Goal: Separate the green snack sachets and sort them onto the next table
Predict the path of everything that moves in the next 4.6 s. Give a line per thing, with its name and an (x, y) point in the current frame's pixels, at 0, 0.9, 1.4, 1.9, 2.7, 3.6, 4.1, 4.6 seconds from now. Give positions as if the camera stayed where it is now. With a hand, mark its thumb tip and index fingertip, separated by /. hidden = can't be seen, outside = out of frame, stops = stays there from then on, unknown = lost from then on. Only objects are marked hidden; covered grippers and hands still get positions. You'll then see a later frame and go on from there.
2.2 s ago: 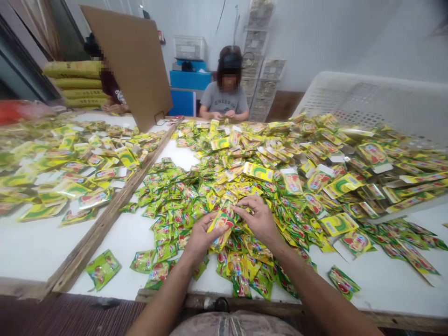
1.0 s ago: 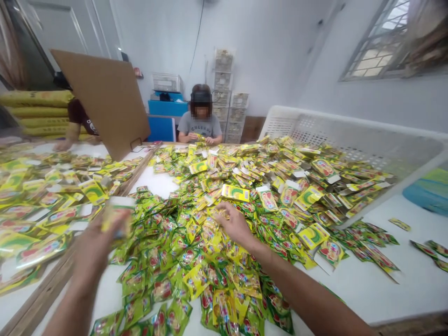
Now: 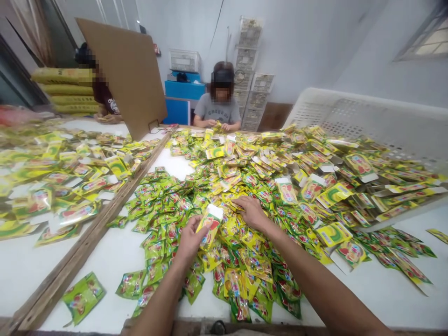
yellow snack box: (209, 225) (213, 245) (210, 241) (209, 238) (214, 240) (210, 242) (210, 227) hidden
yellow snack sachet: (233, 204) (227, 225) (222, 223) hidden hidden hidden hidden hidden
green snack sachet: hidden hidden hidden (241, 224) (234, 217) (218, 229) hidden hidden
left hand: (211, 222)/(208, 219) (217, 236)/(217, 229) (215, 234)/(214, 227) (213, 231)/(211, 225) (216, 235)/(216, 227) (213, 229)/(213, 224) (216, 229)/(216, 223) (153, 197)/(126, 186)
right hand: (239, 208)/(232, 201) (225, 226)/(237, 228) (225, 225)/(230, 221) (243, 222)/(240, 219) (228, 220)/(235, 217) (219, 228)/(219, 228) (212, 231)/(210, 211) (283, 196)/(292, 191)

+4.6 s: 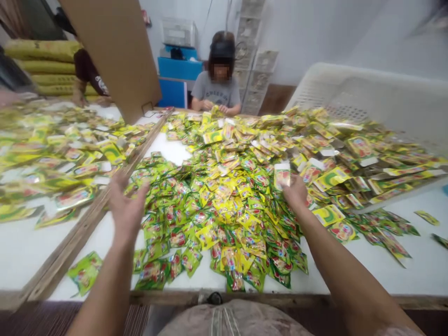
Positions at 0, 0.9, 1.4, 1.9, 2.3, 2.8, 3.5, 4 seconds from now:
yellow snack box: (282, 175) (190, 225) (201, 218) (209, 233) (217, 235) (224, 236) (213, 239) (211, 243)
green snack sachet: hidden hidden hidden hidden hidden (239, 206) (227, 215) (225, 220)
left hand: (147, 181)/(118, 170) (195, 217)/(194, 212) (205, 217)/(201, 208) (214, 229)/(213, 218) (219, 233)/(220, 220) (230, 226)/(227, 217) (221, 225)/(221, 215) (218, 230)/(219, 220)
right hand: (280, 181)/(289, 176) (222, 213)/(225, 211) (222, 210)/(222, 205) (221, 219)/(217, 219) (222, 214)/(222, 215) (242, 205)/(237, 199) (233, 209)/(230, 208) (228, 215)/(228, 213)

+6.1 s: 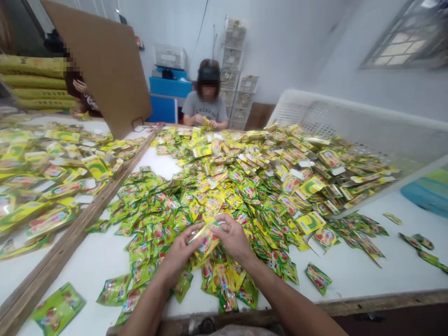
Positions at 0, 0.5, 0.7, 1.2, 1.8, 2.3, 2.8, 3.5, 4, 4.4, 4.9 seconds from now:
yellow snack box: hidden hidden hidden (208, 187) (184, 209) (202, 220) (204, 240) (193, 236) (194, 238) (196, 238) (198, 243)
yellow snack sachet: hidden hidden hidden hidden (194, 252) (222, 202) (218, 223) hidden hidden hidden hidden
green snack sachet: hidden hidden hidden hidden hidden hidden hidden hidden (215, 244) (227, 217) (216, 224)
left hand: (208, 238)/(211, 229) (129, 196)/(97, 193) (182, 206)/(177, 202) (192, 211)/(192, 209) (179, 211)/(177, 208) (194, 221)/(196, 219) (207, 234)/(204, 227) (197, 225)/(195, 223) (198, 226)/(195, 227) (199, 227)/(197, 228) (201, 231)/(202, 223)
right hand: (207, 230)/(209, 226) (244, 184)/(249, 177) (230, 182)/(220, 165) (217, 197)/(211, 190) (194, 252)/(192, 236) (220, 208)/(220, 203) (225, 222)/(224, 214) (221, 264)/(216, 251) (223, 249)/(217, 246) (232, 212)/(232, 212) (224, 217)/(216, 215)

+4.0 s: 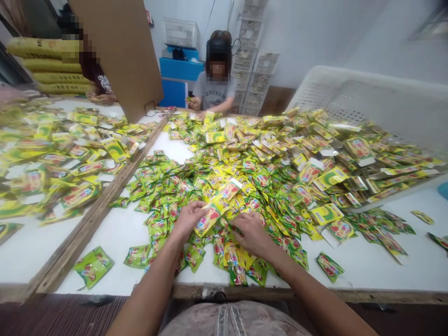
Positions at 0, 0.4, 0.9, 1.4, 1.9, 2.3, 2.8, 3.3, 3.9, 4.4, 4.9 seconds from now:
green snack sachet: (227, 226) (241, 202) (230, 207) (230, 213) (226, 211) hidden hidden hidden hidden hidden hidden
yellow snack sachet: hidden hidden hidden hidden hidden hidden hidden (252, 217) (267, 218) (265, 217) (259, 221)
left hand: (213, 208)/(209, 208) (213, 209)/(210, 210) (216, 212)/(216, 205) (218, 214)/(219, 208) (216, 210)/(217, 205) (219, 211)/(220, 206) (223, 222)/(223, 219) (199, 191)/(195, 195) (253, 234)/(245, 231) (232, 221)/(230, 217) (254, 218)/(250, 217)
right hand: (235, 231)/(230, 228) (247, 197)/(246, 197) (240, 200)/(230, 198) (236, 203)/(226, 205) (228, 207)/(231, 200) (227, 211)/(224, 207) (220, 215)/(217, 198) (251, 219)/(253, 210) (264, 219)/(264, 208) (264, 219)/(265, 214) (264, 221)/(260, 213)

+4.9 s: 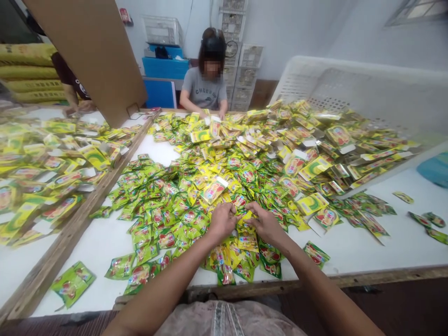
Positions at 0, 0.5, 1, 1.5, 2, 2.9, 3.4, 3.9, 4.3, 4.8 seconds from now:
yellow snack box: (214, 189) (214, 189) (214, 189) (219, 200) (213, 215) (203, 223) (203, 205) hidden hidden hidden
yellow snack sachet: (245, 217) (231, 209) (230, 211) (245, 188) (223, 197) (212, 205) hidden hidden hidden hidden
green snack sachet: hidden hidden hidden hidden hidden hidden hidden (216, 232) (226, 215) (223, 221)
left hand: (240, 215)/(236, 214) (229, 211)/(225, 211) (228, 204)/(223, 208) (219, 200)/(213, 201) (209, 206)/(210, 207) (206, 212)/(206, 206) (209, 213)/(210, 206) (128, 177)/(102, 168) (227, 213)/(221, 209) (226, 215)/(217, 224)
right hand: (249, 218)/(245, 209) (232, 211)/(234, 202) (230, 214)/(234, 217) (243, 189)/(245, 188) (224, 198)/(238, 201) (215, 206)/(219, 202) (206, 209)/(204, 209) (229, 228)/(218, 219) (225, 205)/(226, 207) (227, 199)/(220, 197)

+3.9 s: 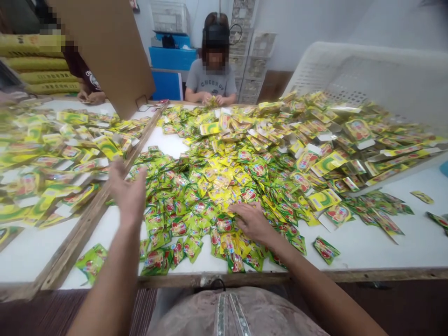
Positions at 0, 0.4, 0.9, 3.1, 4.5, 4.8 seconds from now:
yellow snack box: hidden hidden hidden (245, 152) (230, 194) (232, 190)
green snack sachet: (225, 223) (237, 208) (234, 213) hidden hidden hidden
left hand: (142, 167)/(118, 157) (238, 205)/(231, 201) (238, 207)/(228, 216) (250, 147)/(247, 136) (226, 176)/(223, 168) (220, 171)/(222, 175)
right hand: (239, 220)/(227, 211) (236, 197)/(237, 199) (239, 191)/(232, 189) unknown

